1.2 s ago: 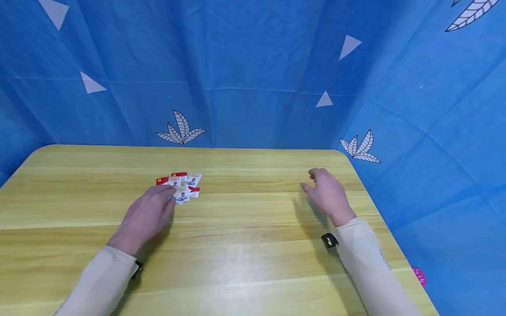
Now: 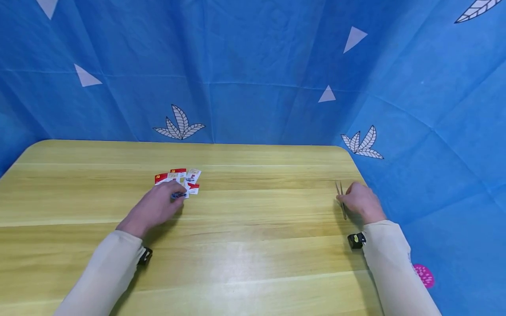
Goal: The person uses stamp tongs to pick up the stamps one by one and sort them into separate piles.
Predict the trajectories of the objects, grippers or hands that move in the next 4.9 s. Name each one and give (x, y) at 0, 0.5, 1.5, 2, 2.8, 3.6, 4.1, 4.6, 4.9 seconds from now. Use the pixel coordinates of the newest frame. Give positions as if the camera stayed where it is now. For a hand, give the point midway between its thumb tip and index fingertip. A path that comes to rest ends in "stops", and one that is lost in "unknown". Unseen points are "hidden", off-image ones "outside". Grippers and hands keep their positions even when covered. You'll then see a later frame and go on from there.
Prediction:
metal stamp tongs: (342, 200) (341, 198) (316, 186) (292, 188) (257, 189) (233, 188) (218, 189) (210, 193) (209, 193)
right hand: (343, 199) (345, 204) (319, 190) (297, 190) (264, 191) (239, 190) (224, 192) (216, 195) (216, 196)

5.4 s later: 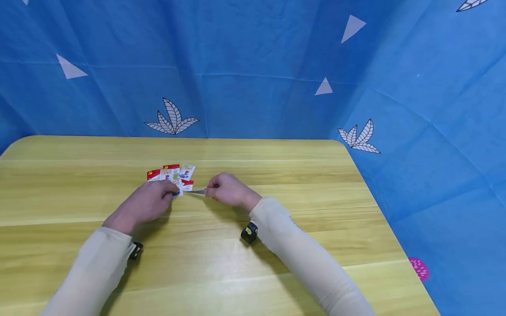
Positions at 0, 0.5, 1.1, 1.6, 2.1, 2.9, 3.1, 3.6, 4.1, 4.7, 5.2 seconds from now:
metal stamp tongs: (202, 191) (200, 195) (199, 194) (199, 194) (199, 193) (213, 183) (218, 179) (232, 177) (245, 172) (264, 164) (273, 159)
white illustrated stamp: (177, 189) (176, 189) (176, 189) (176, 189) (177, 187) (183, 180) (190, 172) (208, 167) (221, 160) (241, 153) (252, 147)
right hand: (210, 195) (208, 197) (206, 197) (205, 197) (205, 195) (218, 186) (223, 183) (237, 179) (249, 174) (270, 168) (278, 162)

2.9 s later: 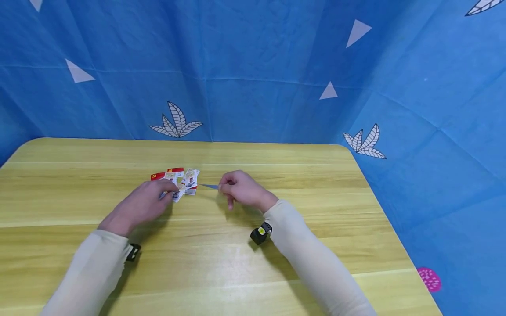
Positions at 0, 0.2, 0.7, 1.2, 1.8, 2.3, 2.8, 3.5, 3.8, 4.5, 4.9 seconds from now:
metal stamp tongs: (216, 187) (221, 183) (236, 181) (248, 176) (268, 168) (277, 163) (283, 160) (289, 158) (290, 160) (291, 161) (295, 163)
white illustrated stamp: (187, 183) (193, 175) (212, 171) (224, 164) (245, 157) (256, 151) (260, 147) (268, 148) (268, 150) (271, 154) (270, 154)
right hand: (222, 190) (226, 186) (240, 183) (253, 178) (273, 172) (281, 166) (286, 163) (292, 161) (292, 163) (293, 164) (297, 166)

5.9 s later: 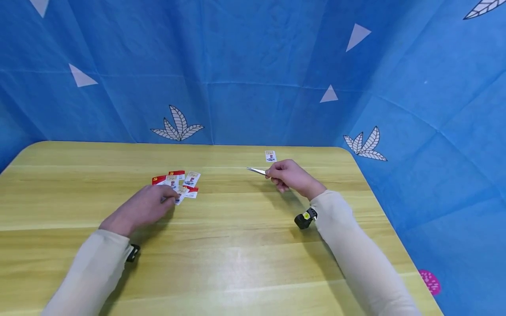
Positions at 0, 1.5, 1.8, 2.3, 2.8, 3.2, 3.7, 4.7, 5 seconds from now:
metal stamp tongs: (264, 173) (208, 198) (204, 200) stops
right hand: (269, 175) (215, 201) (211, 204) (208, 205) (206, 205) (206, 206) (206, 205) stops

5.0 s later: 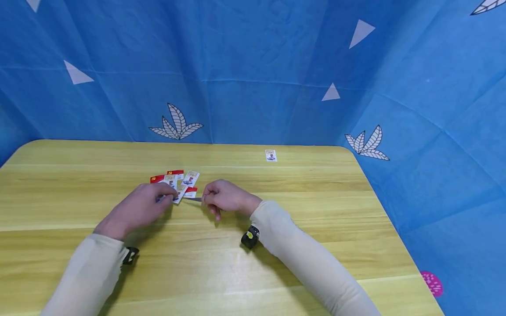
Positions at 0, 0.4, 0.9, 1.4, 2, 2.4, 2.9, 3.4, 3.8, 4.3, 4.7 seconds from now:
metal stamp tongs: (200, 199) (205, 198) (216, 193) (228, 191) (243, 183) (252, 180) (262, 177) (275, 170) (283, 165) stops
white illustrated stamp: (180, 194) (182, 193) (193, 187) (207, 183) (221, 175) (230, 170) (240, 168) (254, 160) (262, 156) stops
left hand: (179, 196) (170, 193) (163, 194) (160, 197) stops
right hand: (206, 202) (210, 200) (221, 195) (233, 192) (248, 186) (256, 183) (267, 180) (279, 172) (286, 167) stops

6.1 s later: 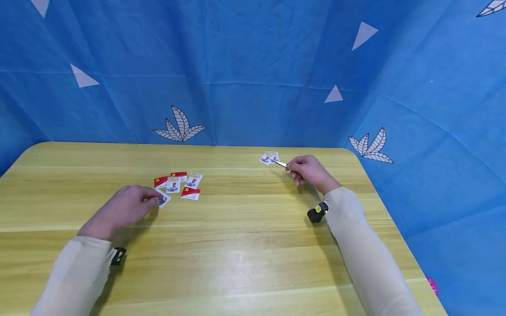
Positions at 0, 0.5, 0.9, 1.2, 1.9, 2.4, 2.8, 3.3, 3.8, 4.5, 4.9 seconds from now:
metal stamp tongs: (285, 165) (264, 174) (247, 180) (238, 185) (211, 192) (200, 195) (197, 196) (193, 198) (189, 199) stops
right hand: (288, 168) (268, 177) (253, 182) (242, 187) (219, 195) (208, 199) (205, 199) (201, 201) (197, 202) stops

